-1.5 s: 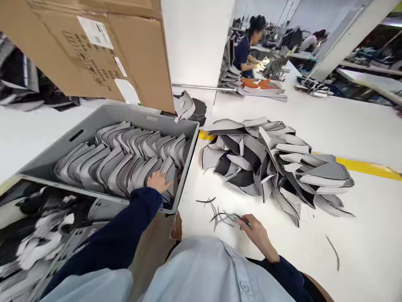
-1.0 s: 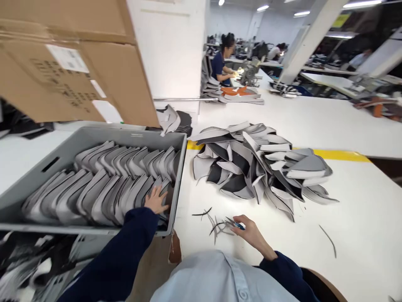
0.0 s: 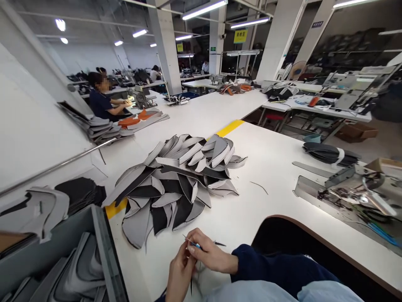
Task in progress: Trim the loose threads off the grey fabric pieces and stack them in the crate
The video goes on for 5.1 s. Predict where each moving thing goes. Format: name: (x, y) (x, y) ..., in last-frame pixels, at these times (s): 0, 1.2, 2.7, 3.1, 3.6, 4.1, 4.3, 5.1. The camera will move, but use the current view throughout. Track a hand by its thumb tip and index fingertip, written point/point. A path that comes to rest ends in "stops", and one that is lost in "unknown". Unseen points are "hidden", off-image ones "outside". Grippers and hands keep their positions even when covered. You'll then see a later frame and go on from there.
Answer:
blue-handled thread snips: (193, 243) (203, 152) (194, 275) (190, 293) (186, 290) outside outside outside
grey fabric piece with black lining: hidden (188, 158) outside outside outside outside outside outside
left hand: (191, 248)/(193, 243) (165, 240)/(169, 223) outside outside outside outside outside outside
right hand: (190, 247)/(190, 252) (197, 153)/(197, 156) (195, 296)/(184, 283) outside/(187, 283) (187, 298)/(185, 288) outside/(177, 294) outside/(178, 295) outside

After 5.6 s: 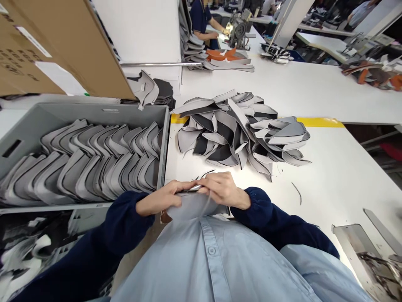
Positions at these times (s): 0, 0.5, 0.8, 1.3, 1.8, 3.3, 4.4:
blue-handled thread snips: (195, 189) (227, 183) (223, 189) (220, 194) (215, 195) (219, 196) (211, 203)
grey fabric piece with black lining: (192, 204) (194, 200) (201, 195) (209, 205) (209, 206) (208, 204) (210, 213)
left hand: (182, 205)/(205, 190) (177, 198)/(180, 176) (173, 197)/(179, 183) (197, 201)/(197, 202) (196, 199)/(192, 203) (187, 194)/(184, 201) (189, 204)/(188, 209)
right hand: (202, 189)/(198, 183) (215, 189)/(211, 181) (214, 194)/(217, 197) (214, 207)/(206, 190) (210, 202)/(207, 198) (223, 198)/(216, 197) (212, 206)/(208, 204)

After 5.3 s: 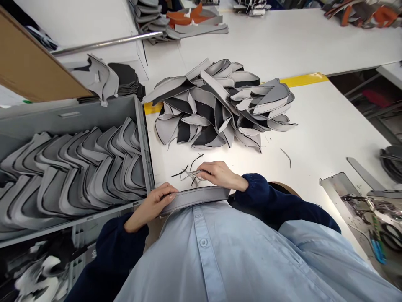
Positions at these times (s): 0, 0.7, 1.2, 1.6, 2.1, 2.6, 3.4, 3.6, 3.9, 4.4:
blue-handled thread snips: (197, 174) (195, 176) (199, 175) (203, 170) (203, 168) (207, 164) (194, 182) (200, 187) (209, 195) (217, 165)
grey fabric piece with black lining: (193, 198) (192, 190) (190, 189) (192, 186) (192, 183) (192, 180) (182, 187) (180, 181) (191, 182) (166, 175)
left hand: (175, 193)/(179, 196) (194, 178)/(192, 175) (194, 178)/(194, 181) (202, 174)/(202, 174) (198, 164)/(198, 173) (202, 161)/(196, 177) (162, 175)/(163, 177) (169, 185)/(164, 173) (174, 194)/(175, 191) (167, 196)/(176, 202)
right hand: (195, 176)/(196, 175) (197, 182)/(195, 172) (201, 182)/(197, 171) (206, 175)/(201, 164) (209, 171)/(202, 166) (214, 168)/(208, 162) (197, 180)/(195, 179) (205, 181)/(199, 180) (213, 183)/(204, 184) (208, 166)/(210, 161)

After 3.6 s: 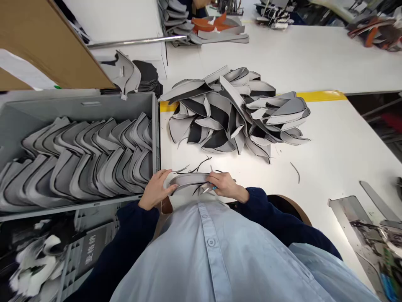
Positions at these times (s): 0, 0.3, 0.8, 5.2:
blue-handled thread snips: (207, 189) (217, 198) (229, 169) hidden
grey fabric piece with black lining: (190, 180) (204, 182) (185, 172) (30, 138)
grey fabric piece with black lining: (236, 97) (236, 97) (236, 97) (221, 174)
left hand: (176, 183)/(173, 170) (183, 193)/(183, 189) (180, 193)/(187, 201) (186, 172)/(192, 154)
right hand: (212, 183)/(207, 182) (222, 187)/(213, 187) (221, 170)/(222, 164) (243, 162)/(239, 161)

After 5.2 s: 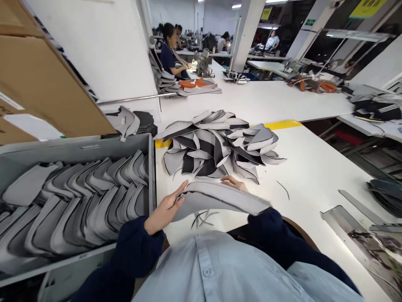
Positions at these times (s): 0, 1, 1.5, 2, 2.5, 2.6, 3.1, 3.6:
blue-handled thread snips: hidden (197, 213) (194, 216) (194, 213) (191, 212) (189, 214) (188, 215) (183, 220)
grey fabric piece with black lining: (217, 198) (180, 245) (180, 237) (181, 236) (185, 235) (185, 235) (185, 237) (186, 240)
left hand: (186, 198)/(190, 182) (165, 224)/(159, 242) (166, 216)/(159, 232) (170, 216)/(158, 238) (175, 221)/(161, 241) (175, 221)/(164, 242) (174, 234)/(186, 212) (176, 243)/(187, 226)
right hand: (233, 185)/(230, 184) (192, 221)/(191, 219) (197, 219)/(190, 207) (197, 217)/(193, 213) (195, 217)/(192, 213) (194, 218)/(191, 211) (190, 222)/(189, 210) (185, 229)/(186, 212)

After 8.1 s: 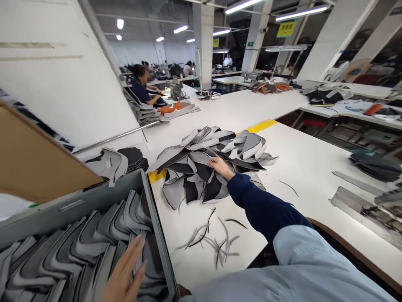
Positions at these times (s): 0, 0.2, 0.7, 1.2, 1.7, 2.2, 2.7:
blue-handled thread snips: hidden hidden (227, 274) (236, 256) (227, 255) (218, 253) (213, 263)
grey fabric piece with black lining: (202, 159) (196, 181) (204, 224) (190, 281) (203, 242) outside outside
right hand: (206, 161)/(212, 166) (208, 185)/(218, 192) (215, 259)/(200, 249) (229, 274)/(219, 232) (208, 237)/(192, 219) (213, 272)/(215, 267) (220, 272)/(203, 251)

